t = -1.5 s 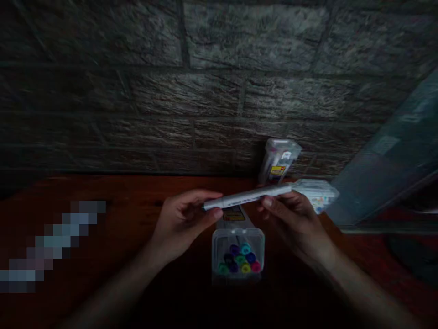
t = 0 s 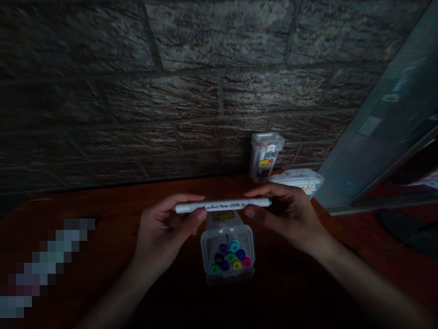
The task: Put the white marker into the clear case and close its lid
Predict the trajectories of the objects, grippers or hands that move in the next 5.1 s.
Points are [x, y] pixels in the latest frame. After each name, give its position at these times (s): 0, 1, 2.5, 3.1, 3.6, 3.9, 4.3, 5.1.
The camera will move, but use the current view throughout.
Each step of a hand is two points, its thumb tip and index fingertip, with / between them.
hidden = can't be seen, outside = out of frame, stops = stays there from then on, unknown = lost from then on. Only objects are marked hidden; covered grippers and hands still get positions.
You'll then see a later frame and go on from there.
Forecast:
white marker: [223, 205] [227, 207] [222, 197] [222, 195] [223, 194] [222, 196] [225, 200] [226, 207]
left hand: [205, 210]/[203, 200] [210, 212]/[207, 203] [184, 195]/[194, 188] [179, 194]/[192, 187] [181, 194]/[191, 185] [186, 196]/[194, 187] [203, 206]/[202, 195] [208, 209]/[205, 203]
right hand: [244, 211]/[244, 197] [241, 212]/[244, 202] [262, 191]/[254, 188] [266, 187]/[254, 183] [264, 185]/[252, 180] [256, 194]/[251, 186] [247, 203]/[247, 192] [242, 212]/[247, 202]

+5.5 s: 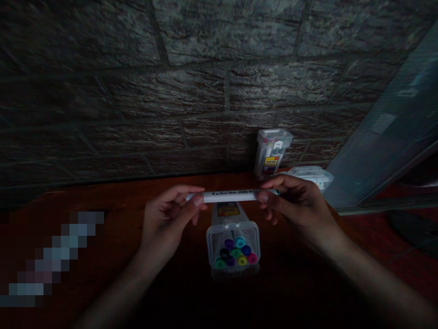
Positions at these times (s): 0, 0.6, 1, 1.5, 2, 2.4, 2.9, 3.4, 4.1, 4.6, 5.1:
left hand: [202, 197]/[204, 190] [188, 190]/[198, 184] [186, 190]/[198, 185] [185, 189]/[198, 184] [188, 187]/[199, 183] [205, 198]/[204, 188] [215, 204]/[210, 199] [214, 204]/[210, 201] [200, 196]/[203, 191] [189, 191]/[199, 186] [187, 192]/[200, 184]
right hand: [258, 195]/[259, 192] [272, 185]/[262, 183] [273, 183]/[264, 186] [277, 180]/[262, 179] [273, 181]/[264, 185] [257, 194]/[256, 185] [248, 205]/[255, 197] [247, 206]/[252, 197] [257, 193]/[259, 192] [269, 184]/[260, 182] [273, 181]/[261, 181]

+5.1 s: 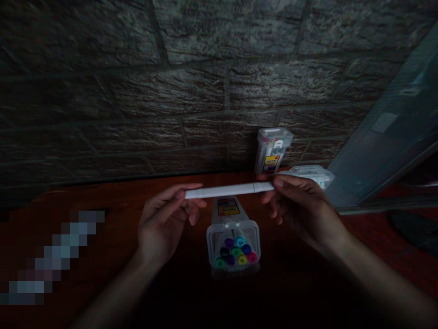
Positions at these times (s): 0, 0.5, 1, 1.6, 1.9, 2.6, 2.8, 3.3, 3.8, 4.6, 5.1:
white marker: [229, 190] [228, 190] [230, 193] [233, 199] [233, 200] [232, 190] [231, 189] [230, 188] [231, 188] [232, 196] [233, 197]
left hand: [187, 191]/[200, 183] [190, 189]/[201, 182] [204, 198]/[204, 188] [213, 203]/[210, 195] [214, 202]/[211, 197] [198, 191]/[201, 185] [195, 191]/[200, 183] [191, 190]/[199, 182] [193, 187]/[200, 182] [211, 198]/[208, 196] [208, 198]/[209, 194]
right hand: [273, 180]/[262, 180] [268, 182]/[261, 182] [255, 195]/[256, 188] [248, 204]/[255, 194] [249, 205]/[255, 197] [265, 183]/[262, 186] [268, 181]/[264, 185] [272, 177]/[261, 178] [270, 176]/[264, 189] [253, 195]/[253, 188] [253, 195]/[255, 193]

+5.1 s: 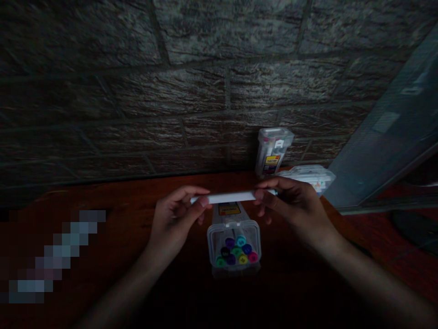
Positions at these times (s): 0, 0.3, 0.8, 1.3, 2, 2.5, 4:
left hand: [209, 198]/[209, 193] [215, 202]/[211, 199] [204, 195]/[208, 191] [195, 191]/[202, 184] [192, 190]/[202, 184] [195, 188]/[202, 184] [216, 202]/[211, 199]
right hand: [254, 195]/[256, 193] [247, 204]/[256, 196] [256, 192]/[261, 190] [267, 182]/[265, 190] [271, 178]/[261, 181] [271, 177]/[260, 179] [247, 201]/[253, 196]

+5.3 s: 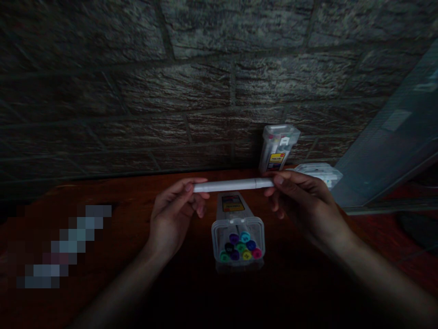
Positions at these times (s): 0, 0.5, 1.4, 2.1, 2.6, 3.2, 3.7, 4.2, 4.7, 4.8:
white marker: [234, 185] [234, 185] [235, 186] [237, 194] [237, 195] [236, 188] stops
left hand: [197, 185]/[205, 179] [194, 185]/[205, 180] [198, 182]/[207, 179] [219, 195]/[216, 190] [219, 196]/[216, 192] [206, 188]/[210, 183] [197, 186]/[206, 180] [195, 185]/[206, 178] [197, 184]/[207, 179] [200, 184]/[208, 180]
right hand: [272, 178]/[268, 183] [274, 175]/[267, 176] [271, 177]/[270, 186] [254, 194]/[260, 191] [253, 195]/[259, 191] [267, 181]/[265, 186] [272, 177]/[266, 184] [275, 175]/[265, 174] [273, 176]/[267, 182] [270, 178]/[267, 186]

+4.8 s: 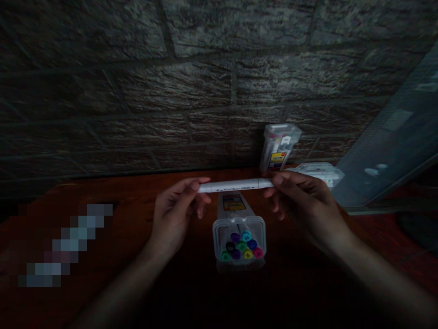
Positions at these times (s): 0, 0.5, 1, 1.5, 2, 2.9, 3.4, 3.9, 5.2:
white marker: [236, 186] [238, 191] [238, 194] [236, 189] [235, 185] [234, 186] [236, 187] [237, 193] [236, 189]
left hand: [201, 183]/[209, 179] [220, 196]/[217, 189] [221, 197]/[218, 193] [208, 187]/[212, 183] [198, 184]/[209, 180] [195, 185]/[208, 180] [203, 182]/[211, 180] [221, 195]/[216, 190] [210, 188]/[214, 183]
right hand: [272, 177]/[268, 185] [257, 193]/[259, 188] [254, 195]/[259, 192] [264, 185]/[264, 185] [272, 178]/[266, 180] [275, 176]/[268, 178] [268, 180]/[267, 186] [255, 192]/[258, 190] [265, 185]/[266, 184]

